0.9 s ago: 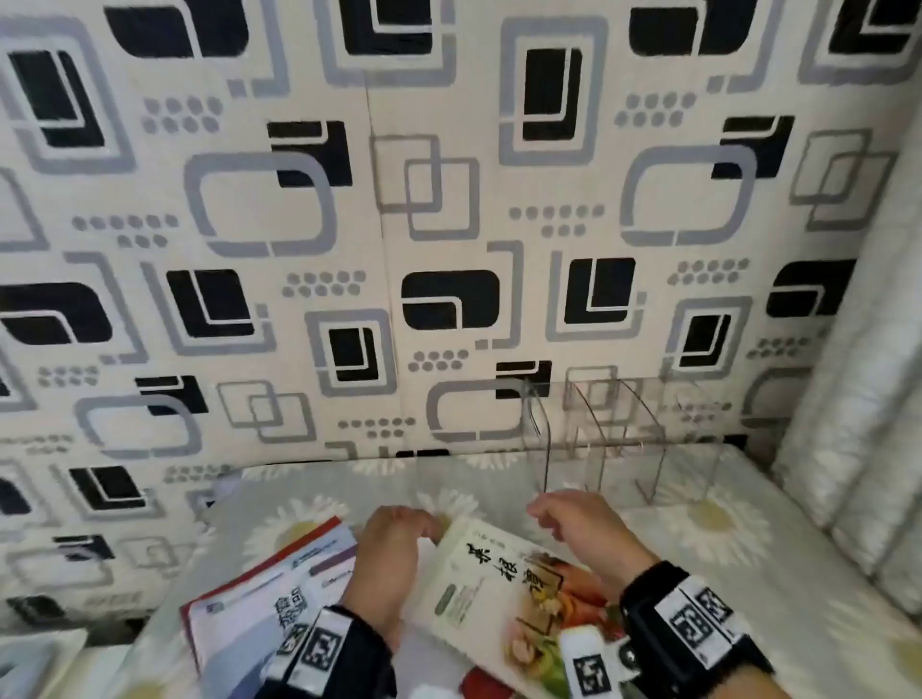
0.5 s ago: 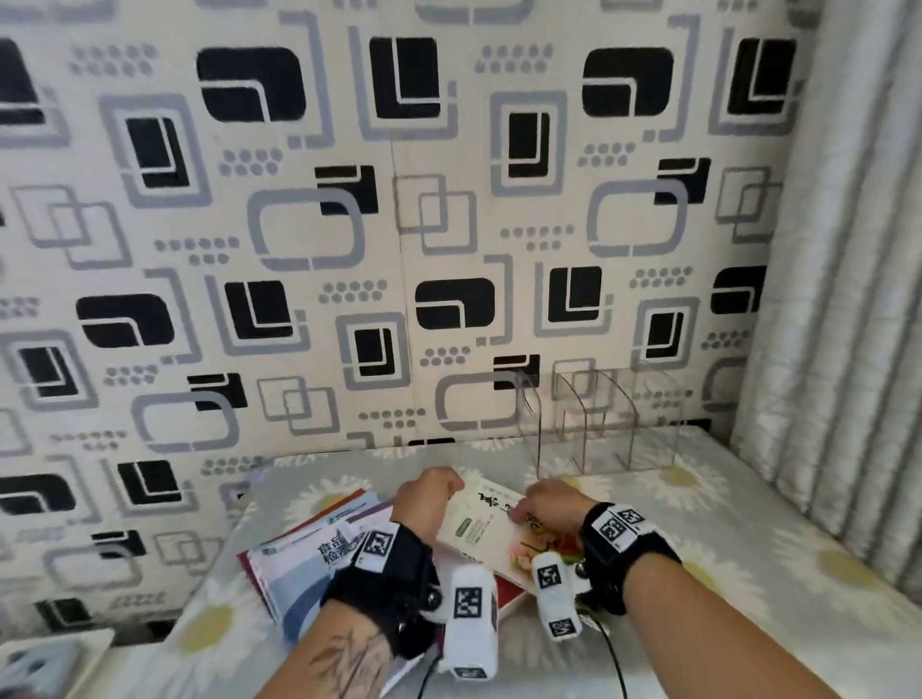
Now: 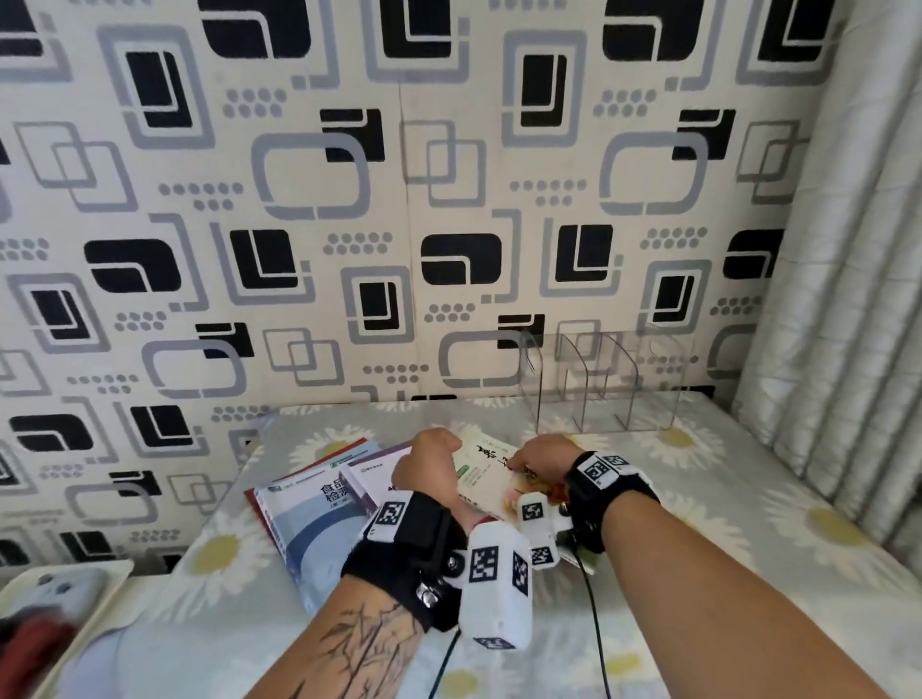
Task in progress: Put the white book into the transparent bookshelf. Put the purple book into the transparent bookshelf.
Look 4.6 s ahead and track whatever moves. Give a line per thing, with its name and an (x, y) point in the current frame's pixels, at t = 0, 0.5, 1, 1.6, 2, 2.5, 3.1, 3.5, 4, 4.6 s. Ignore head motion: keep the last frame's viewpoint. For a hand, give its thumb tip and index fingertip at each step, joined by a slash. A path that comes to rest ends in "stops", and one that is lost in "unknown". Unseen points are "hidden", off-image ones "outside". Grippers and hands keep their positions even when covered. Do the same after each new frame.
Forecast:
stack of white illustrated books: (494, 478) (502, 478) (567, 445) (590, 424) (620, 450) (708, 393) (645, 355) (633, 357) (622, 359) (630, 356)
purple book bundled with white-and-red guide: (392, 483) (392, 483) (392, 483) (392, 483) (392, 483) (392, 483) (392, 483) (392, 483) (392, 483) (419, 503)
left hand: (468, 438)/(463, 444) (486, 456)/(502, 462) (566, 438)/(549, 396) (620, 440)/(593, 397) (554, 435)/(562, 424) (461, 437)/(460, 435) (456, 434)/(456, 435) (457, 436)/(456, 435) (390, 434)/(390, 421) (369, 459)/(370, 465)
right hand: (508, 463)/(514, 464) (512, 458)/(517, 464) (583, 432)/(592, 414) (537, 500)/(590, 431) (594, 470)/(632, 444) (694, 402)/(719, 403) (642, 366)/(661, 359) (625, 380)/(651, 362) (608, 389)/(637, 391) (453, 486)/(467, 486)

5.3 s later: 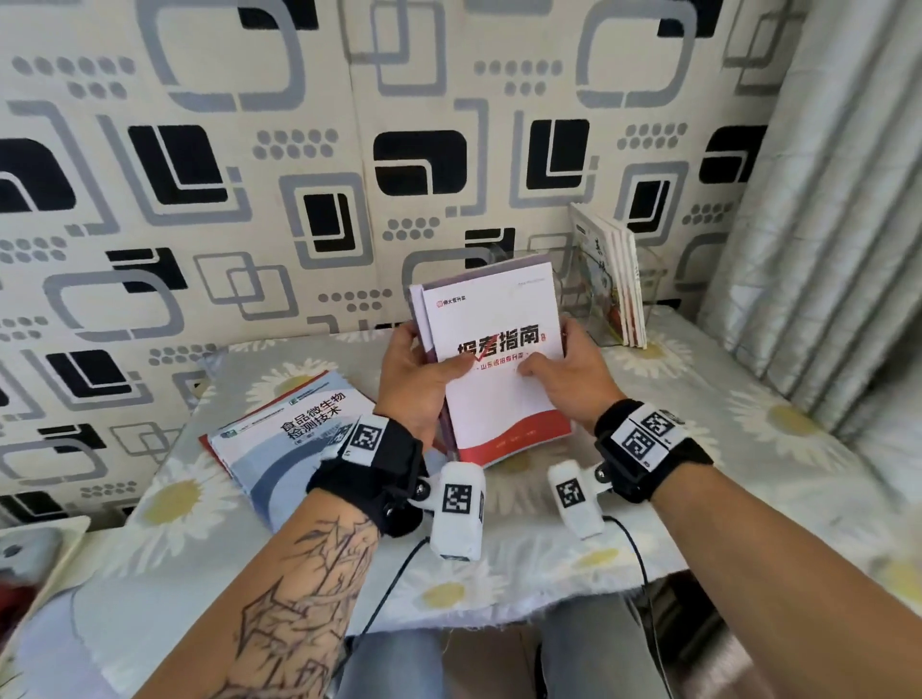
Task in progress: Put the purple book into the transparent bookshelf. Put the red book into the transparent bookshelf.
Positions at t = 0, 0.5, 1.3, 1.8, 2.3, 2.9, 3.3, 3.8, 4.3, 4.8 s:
purple book bundled with white-and-red guide: (494, 360) (533, 362) (600, 313) (570, 274) (549, 266) (546, 265) (555, 276) stops
red book bundled with blue textbook: (295, 450) (295, 450) (295, 450) (295, 450) (295, 450) (295, 450) (295, 450) (317, 454) (389, 349) (447, 349)
left hand: (473, 370)/(445, 334) (525, 387)/(505, 330) (414, 364)/(424, 370) (410, 378)/(410, 375) (412, 378)/(410, 376) (382, 379)/(380, 368) (252, 392)/(252, 399) (298, 424)/(298, 430) (371, 337)/(347, 315) (436, 333)/(452, 333)
right hand: (521, 364)/(537, 334) (516, 400)/(539, 373) (605, 312)/(625, 296) (576, 288)/(595, 271) (560, 286)/(573, 266) (538, 307)/(570, 290) (387, 396)/(399, 402) (367, 431)/(378, 435) (455, 344)/(468, 323) (419, 382)/(419, 345)

